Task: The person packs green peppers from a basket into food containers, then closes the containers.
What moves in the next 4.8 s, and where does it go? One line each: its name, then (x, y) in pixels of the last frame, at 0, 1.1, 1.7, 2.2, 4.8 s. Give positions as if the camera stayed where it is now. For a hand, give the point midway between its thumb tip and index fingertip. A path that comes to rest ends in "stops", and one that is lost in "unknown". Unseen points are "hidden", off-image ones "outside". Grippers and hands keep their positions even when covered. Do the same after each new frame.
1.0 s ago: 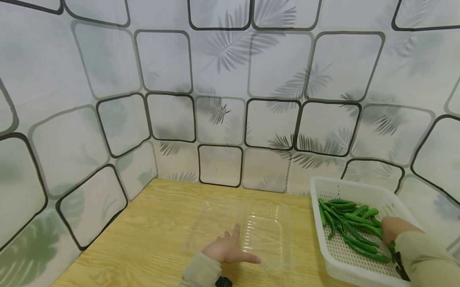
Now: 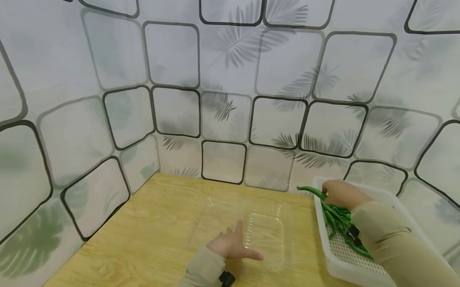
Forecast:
curved green pepper: hidden (263, 207) (265, 212) (265, 213) (268, 216)

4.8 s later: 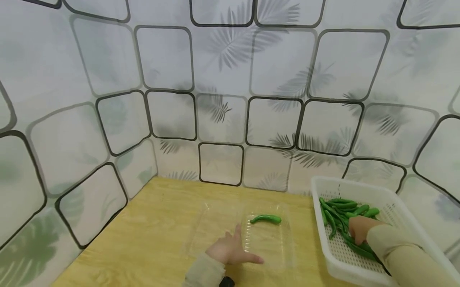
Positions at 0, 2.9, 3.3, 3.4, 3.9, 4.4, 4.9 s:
pair of green peppers: hidden hidden hidden hidden (332, 204) (315, 205) (294, 207)

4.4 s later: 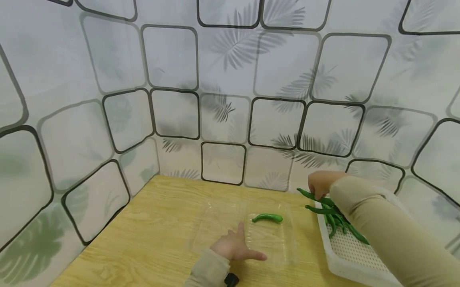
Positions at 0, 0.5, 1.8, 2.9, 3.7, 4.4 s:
pair of green peppers: (318, 204) (298, 205) (265, 219) (264, 225) (262, 224) (268, 224)
right hand: (316, 199) (293, 200) (263, 213) (265, 220) (264, 219) (275, 199)

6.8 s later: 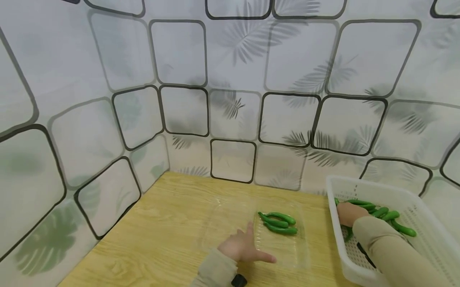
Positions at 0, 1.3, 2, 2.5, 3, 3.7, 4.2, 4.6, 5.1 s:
light green pepper: hidden hidden (349, 208) (356, 206) (358, 212) (344, 207) (310, 214) (289, 223) (281, 229)

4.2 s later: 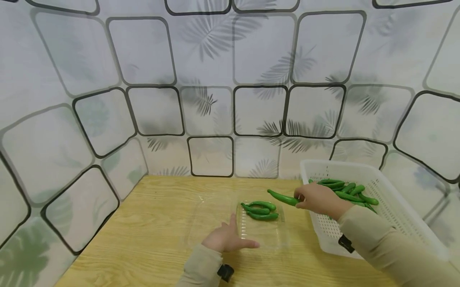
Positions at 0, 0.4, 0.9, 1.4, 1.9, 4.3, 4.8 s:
light green pepper: (284, 199) (266, 210) (260, 217) stops
right hand: (295, 206) (278, 214) (274, 217) (272, 218) (271, 219) (325, 204) (326, 204)

